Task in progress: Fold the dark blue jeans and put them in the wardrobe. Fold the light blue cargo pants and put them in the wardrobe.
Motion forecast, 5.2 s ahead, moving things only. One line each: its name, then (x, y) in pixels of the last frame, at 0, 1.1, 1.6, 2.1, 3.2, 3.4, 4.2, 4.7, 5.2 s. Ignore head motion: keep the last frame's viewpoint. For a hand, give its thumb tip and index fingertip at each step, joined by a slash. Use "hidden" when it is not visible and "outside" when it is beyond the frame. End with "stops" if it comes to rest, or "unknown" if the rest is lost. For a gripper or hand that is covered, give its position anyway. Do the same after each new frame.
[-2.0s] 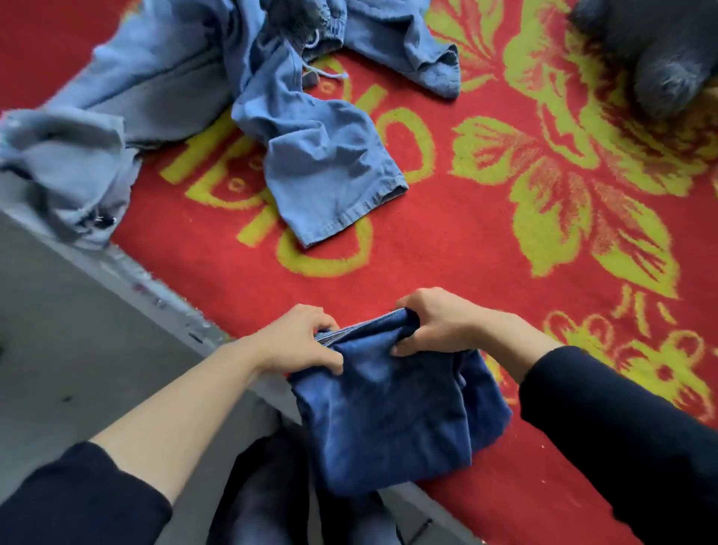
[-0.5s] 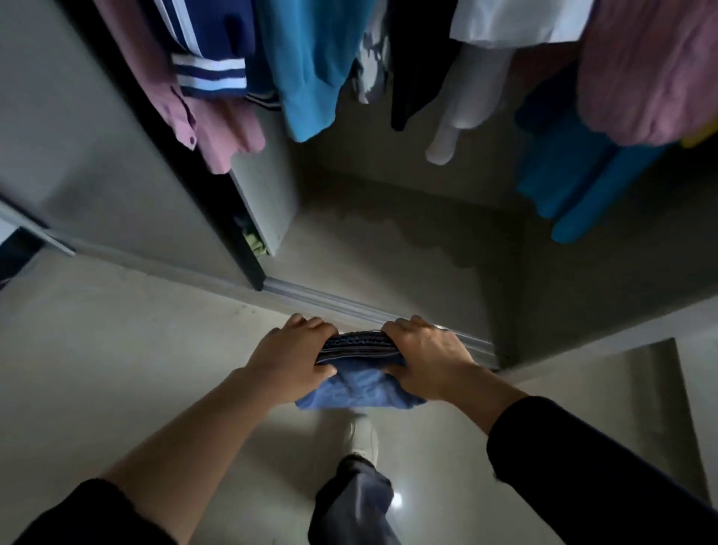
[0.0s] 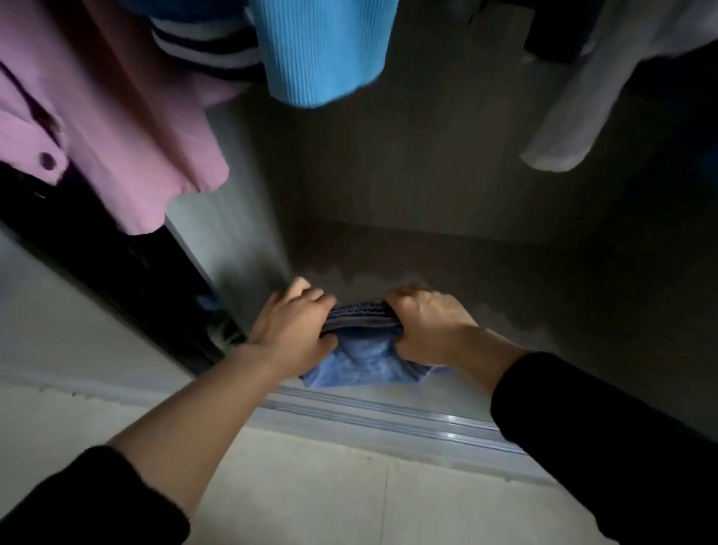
dark blue jeans: (365, 346) (342, 261) (344, 251) (344, 251) hidden hidden hidden hidden hidden
left hand: (337, 331)/(331, 312) (321, 303)/(316, 272) (328, 327)/(325, 296) (517, 307)/(502, 265) unknown
right hand: (399, 334)/(387, 306) (357, 310)/(358, 274) (368, 332)/(375, 301) (574, 327)/(602, 262) unknown

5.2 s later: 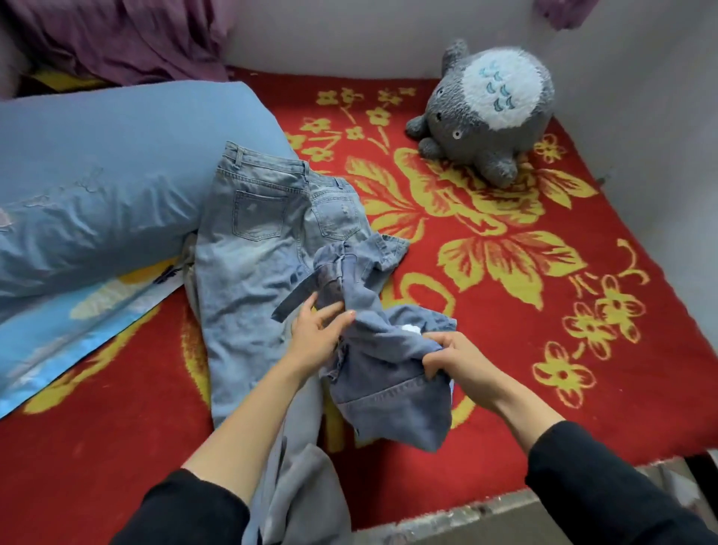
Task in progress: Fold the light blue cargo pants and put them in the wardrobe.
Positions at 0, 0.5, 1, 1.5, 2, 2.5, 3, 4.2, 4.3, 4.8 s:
light blue cargo pants: (376, 343) (511, 318) (538, 325) (551, 371) (525, 382) (495, 395) (512, 397) (602, 379) (623, 360) (653, 330)
left hand: (355, 311)/(347, 297) (483, 349)/(457, 318) (689, 282)/(676, 287) (708, 393)/(683, 398) (618, 482)/(627, 465) (502, 375)/(470, 373) (551, 396)/(556, 400) outside/(684, 295) outside outside
right hand: (430, 377)/(424, 368) outside/(681, 305) outside (713, 395)/(701, 393) (599, 417)/(597, 412) (601, 404)/(587, 405) (554, 339)/(549, 352) outside outside outside

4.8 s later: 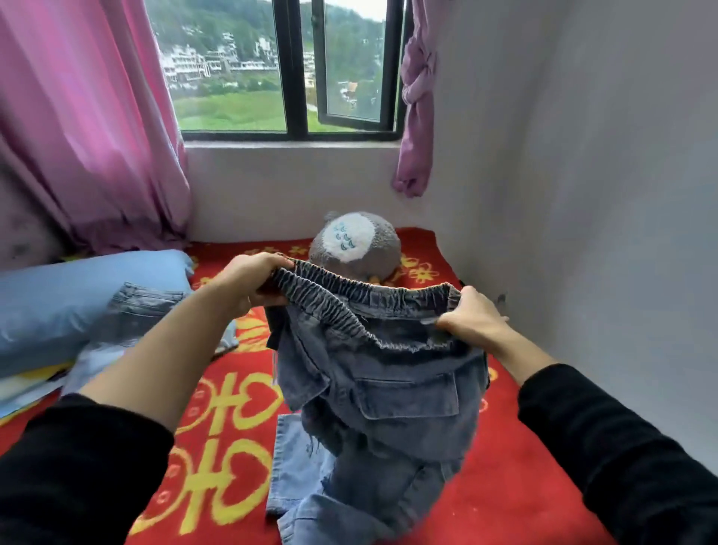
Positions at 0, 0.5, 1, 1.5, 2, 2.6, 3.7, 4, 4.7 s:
light blue cargo pants: (376, 399) (361, 333) (331, 214) (328, 169) (357, 370) (350, 468) (364, 477) (363, 473) (298, 463)
left hand: (293, 264)/(291, 265) (222, 190)/(232, 206) (209, 84)/(209, 72) (219, 85)/(216, 64) (270, 409)/(274, 411) outside outside outside outside
right hand: (432, 325)/(449, 317) (483, 213)/(462, 240) (423, 68)/(415, 92) (432, 80)/(421, 84) (435, 353)/(438, 377) outside (446, 509)/(447, 508) (436, 494)/(440, 494) (276, 519)/(280, 523)

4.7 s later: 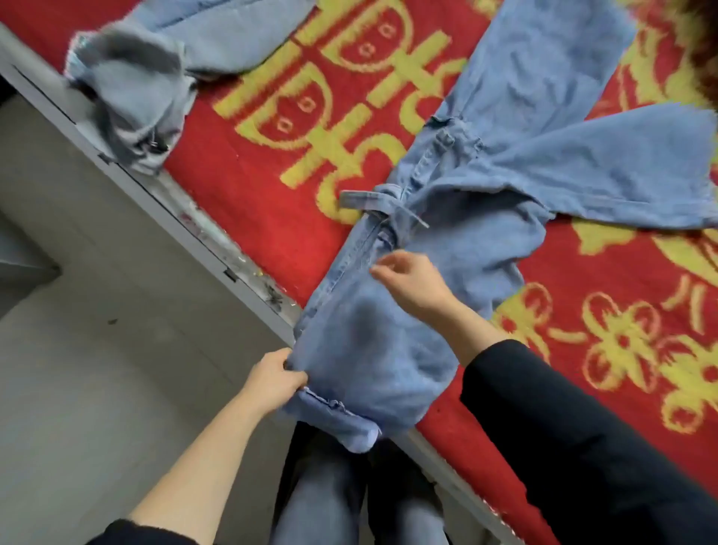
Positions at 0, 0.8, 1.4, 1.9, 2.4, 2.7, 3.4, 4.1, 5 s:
light blue cargo pants: (443, 236) (473, 193) (511, 166) (502, 141) (488, 154) (475, 186) (444, 236) (388, 373) (442, 258)
left hand: (303, 377)/(301, 375) (403, 213)/(400, 169) (494, 171)/(493, 165) (447, 112)/(437, 127) (449, 107)/(441, 114) (426, 193)/(404, 171) (316, 345)/(312, 339) (255, 513)/(265, 493) (383, 212)/(394, 225)
right hand: (373, 269)/(373, 276) (521, 205)/(520, 201) (659, 145)/(661, 162) (532, 25)/(543, 16) (496, 125)/(503, 103) (505, 190)/(527, 171) (386, 401)/(386, 400) outside (505, 286)/(518, 275)

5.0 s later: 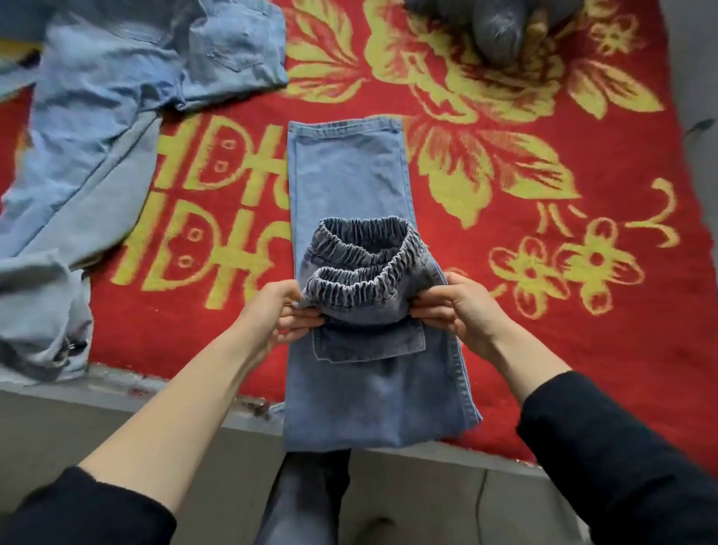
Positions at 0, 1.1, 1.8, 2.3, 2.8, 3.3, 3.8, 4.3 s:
light blue cargo pants: (365, 309) (355, 225) (355, 229) (372, 272) (366, 263) (359, 259) (360, 273) (362, 295)
left hand: (302, 301)/(316, 306) (340, 254)/(341, 231) (318, 349)/(338, 296) (354, 345)/(351, 327) (328, 276)/(323, 278) (328, 212)/(322, 204) (342, 224)/(320, 203) (331, 287)/(315, 255)
right hand: (420, 300)/(423, 288) (392, 252)/(398, 236) (404, 344)/(394, 312) (421, 318)/(433, 321) (406, 259)/(405, 254) (371, 201)/(371, 191) (357, 226)/(353, 199) (368, 268)/(373, 244)

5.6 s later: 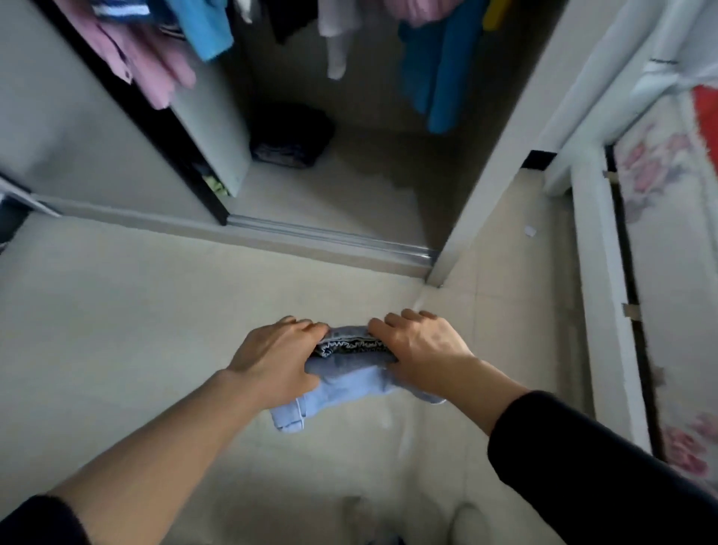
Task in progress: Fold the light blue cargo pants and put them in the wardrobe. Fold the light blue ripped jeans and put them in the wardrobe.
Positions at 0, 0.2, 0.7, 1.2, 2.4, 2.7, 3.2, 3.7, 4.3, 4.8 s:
light blue cargo pants: (350, 371) (319, 307) (320, 198) (335, 167) (351, 149) (351, 149) (351, 149) hidden hidden hidden
left hand: (312, 361)/(333, 333) (286, 300)/(306, 278) (301, 193)/(308, 179) (318, 184)/(327, 167) (331, 189)/(331, 171) (342, 189)/(346, 171) (401, 102)/(414, 96) outside outside outside
right hand: (389, 353)/(371, 321) (356, 289)/(342, 269) (339, 191)/(335, 176) (362, 188)/(355, 174) (357, 195)/(364, 177) (358, 196)/(372, 179) (410, 121)/(441, 102) outside outside outside

